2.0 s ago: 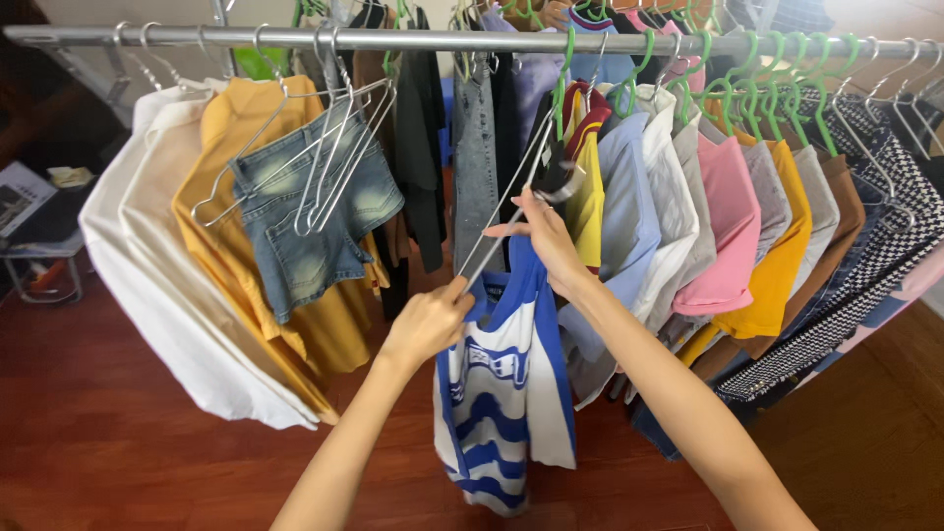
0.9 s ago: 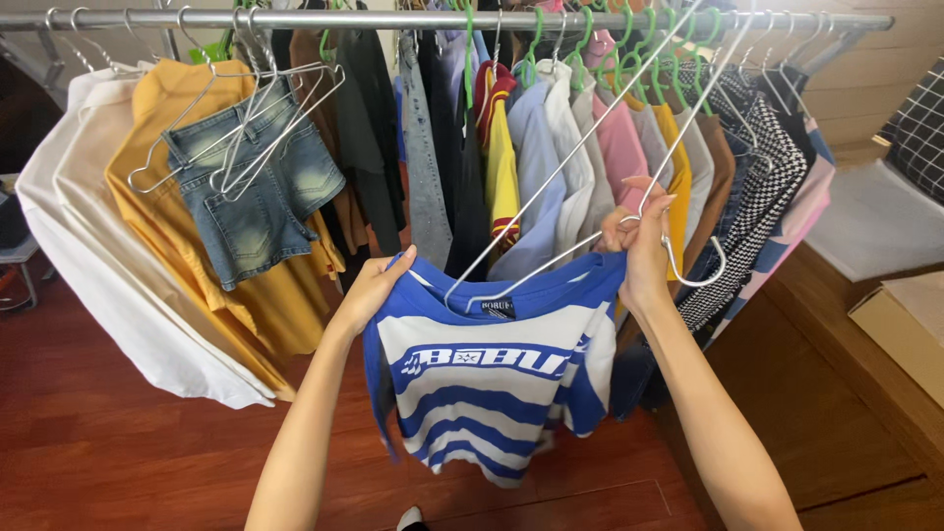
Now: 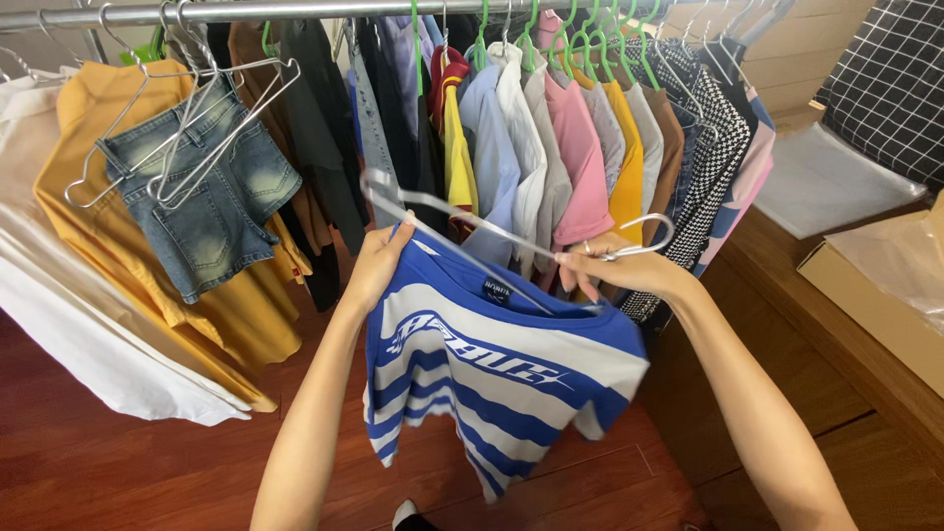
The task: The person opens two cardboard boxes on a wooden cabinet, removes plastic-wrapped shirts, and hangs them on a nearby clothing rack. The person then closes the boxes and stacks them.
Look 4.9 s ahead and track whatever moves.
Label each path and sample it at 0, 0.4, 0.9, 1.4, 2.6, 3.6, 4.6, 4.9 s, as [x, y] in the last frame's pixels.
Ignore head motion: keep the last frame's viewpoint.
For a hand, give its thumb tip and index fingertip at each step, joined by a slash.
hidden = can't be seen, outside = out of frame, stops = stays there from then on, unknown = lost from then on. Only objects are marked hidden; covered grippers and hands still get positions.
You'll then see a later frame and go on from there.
blue and white striped shirt: [490, 369] [499, 344] [510, 352] [521, 347] [526, 350] [520, 376] [476, 354] [445, 355]
white wire hanger: [546, 263] [556, 264] [564, 253] [575, 252] [576, 265] [531, 292] [476, 256] [442, 255]
left hand: [417, 214]/[412, 254] [365, 196]/[381, 237] [384, 211]/[389, 256] [388, 204]/[385, 260] [403, 211]/[393, 263] [480, 256]/[450, 270] [416, 264]/[394, 273] [381, 267]/[357, 277]
right hand: [554, 257]/[570, 293] [567, 257]/[576, 292] [584, 237]/[600, 270] [591, 235]/[609, 269] [595, 259]/[616, 282] [534, 287]/[563, 306] [588, 273]/[576, 259] [588, 269]/[584, 266]

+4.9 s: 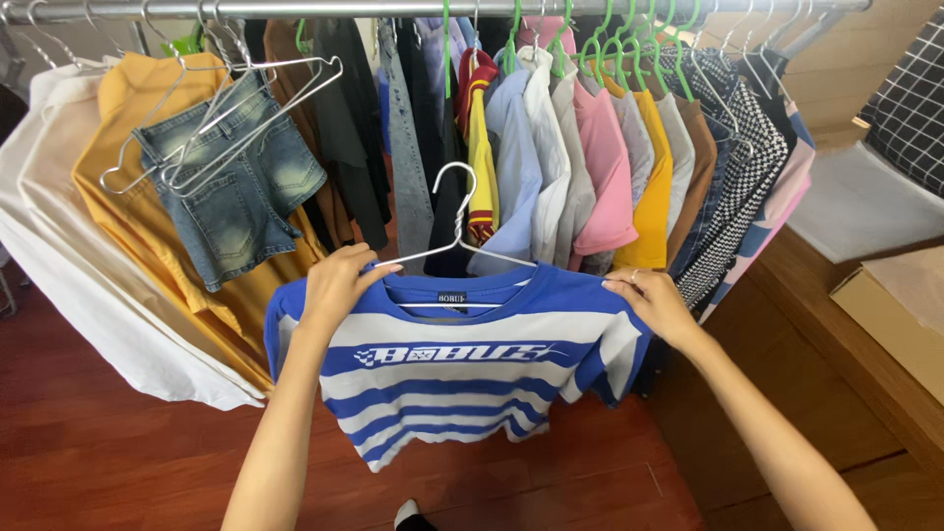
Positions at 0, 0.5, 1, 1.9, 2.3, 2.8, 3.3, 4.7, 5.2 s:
blue and white striped shirt: [454, 361] [445, 354] [410, 305] [391, 188] [408, 193] [421, 131] hidden hidden hidden
white wire hanger: [457, 261] [430, 247] [388, 186] [400, 43] [415, 53] [421, 31] hidden hidden hidden
clear plastic zip bag: [909, 292] [909, 292] [909, 292] [909, 292] [909, 292] [909, 292] [909, 292] outside outside
left hand: [397, 269]/[373, 277] [376, 248]/[365, 256] [393, 192]/[388, 193] [418, 77]/[426, 86] [427, 90]/[434, 91] [498, 103]/[507, 113] [700, 229]/[717, 251] [936, 255]/[908, 255] [927, 204]/[924, 211]
right hand: [606, 284]/[601, 281] [573, 275]/[566, 274] [464, 236]/[484, 251] [445, 114]/[442, 132] [474, 110]/[466, 118] [673, 154]/[657, 167] outside outside outside

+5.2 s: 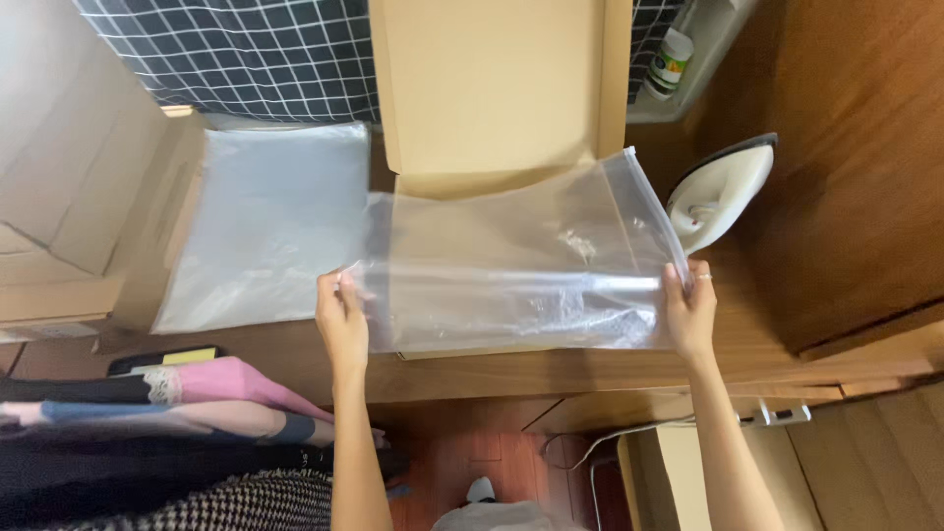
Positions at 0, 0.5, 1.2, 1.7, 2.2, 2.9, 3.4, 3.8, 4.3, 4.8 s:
clear plastic zip bag: [516, 265] [549, 358] [617, 501] [638, 518] [609, 526] outside outside outside [599, 509] [550, 433]
left hand: [346, 279]/[352, 280] [337, 378]/[341, 390] [621, 437]/[583, 398] [584, 399]/[590, 387] [625, 429]/[631, 424] [641, 488]/[649, 505] [665, 491]/[660, 505] [524, 467]/[539, 474] [423, 472]/[423, 474] [453, 414]/[387, 386]
right hand: [674, 270]/[677, 270] [731, 358]/[742, 339] [718, 435]/[713, 428] [746, 441]/[740, 449] [670, 475]/[667, 447] [657, 501]/[668, 501] [670, 515]/[673, 502] [687, 520]/[681, 504] [748, 436]/[745, 428] [653, 347]/[643, 333]

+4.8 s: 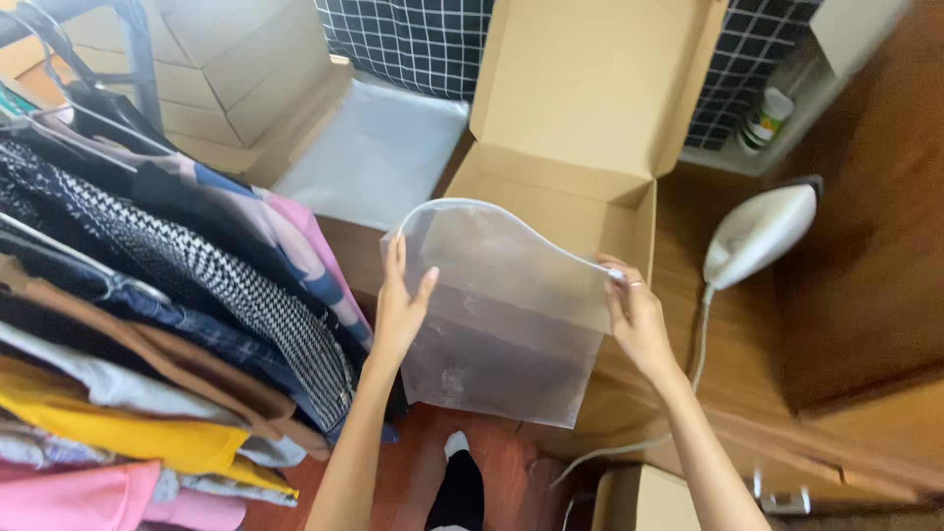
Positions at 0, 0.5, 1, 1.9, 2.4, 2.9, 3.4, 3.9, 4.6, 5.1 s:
clear plastic zip bag: [499, 317] [444, 193] [399, 150] [379, 151] stops
brown cardboard mailer box: [568, 199] [568, 199] [568, 199] [568, 199] [568, 199] [571, 192] [561, 187] [553, 200] [545, 252] [537, 264]
left hand: [432, 270]/[394, 235] [402, 135]/[331, 108] [389, 96]/[337, 81] [385, 107]/[357, 92] [408, 102]/[397, 92] [493, 39]/[496, 55] [498, 77]/[497, 47] [477, 119]/[471, 81] [437, 212]/[441, 209] [445, 249]/[421, 245]
right hand: [609, 284]/[602, 268] [506, 109]/[490, 92] [432, 90]/[428, 60] [422, 126]/[433, 87] [429, 107]/[438, 78] [548, 101]/[547, 97] [701, 102]/[717, 96] [716, 123]/[703, 126] [674, 254]/[668, 243] [632, 304]/[653, 304]

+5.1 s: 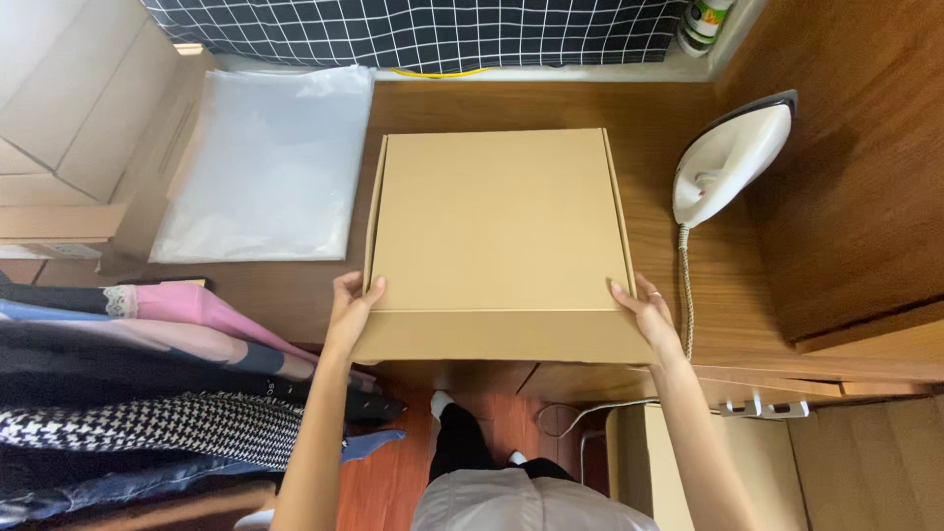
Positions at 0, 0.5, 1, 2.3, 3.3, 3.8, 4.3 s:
brown cardboard mailer box: [499, 243] [497, 244] [494, 245] [499, 224] [499, 331] [598, 456] outside
left hand: [388, 280]/[360, 276] [380, 265]/[363, 297] [373, 265]/[357, 297] [386, 250]/[369, 242] [351, 368]/[359, 344] [441, 454]/[452, 426] outside
right hand: [616, 289]/[637, 276] [605, 269]/[633, 294] [609, 282]/[633, 296] [590, 245]/[632, 227] [604, 431]/[605, 415] outside outside

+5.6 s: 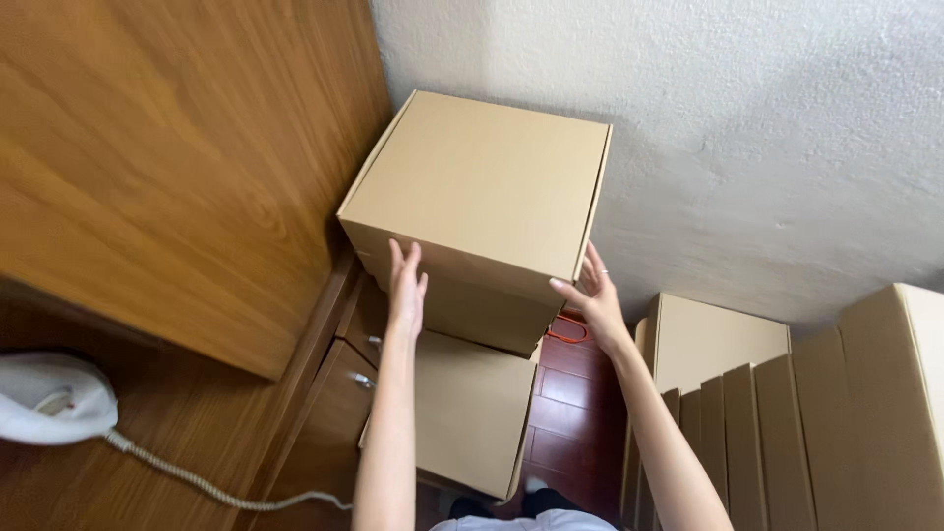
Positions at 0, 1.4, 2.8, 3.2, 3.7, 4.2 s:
brown cardboard mailer box: [479, 189] [498, 200] stops
brown cardboard mailer box: [460, 410] [460, 410] [464, 403] [462, 400] [456, 456] outside
left hand: [419, 238]/[392, 239] [352, 341]/[355, 330] [390, 429]/[395, 423] [386, 433]/[392, 425] [321, 489]/[331, 472] outside
right hand: [545, 285]/[587, 239] [543, 329]/[571, 304] [504, 419]/[524, 421] [500, 423]/[526, 419] [495, 468]/[530, 457] outside

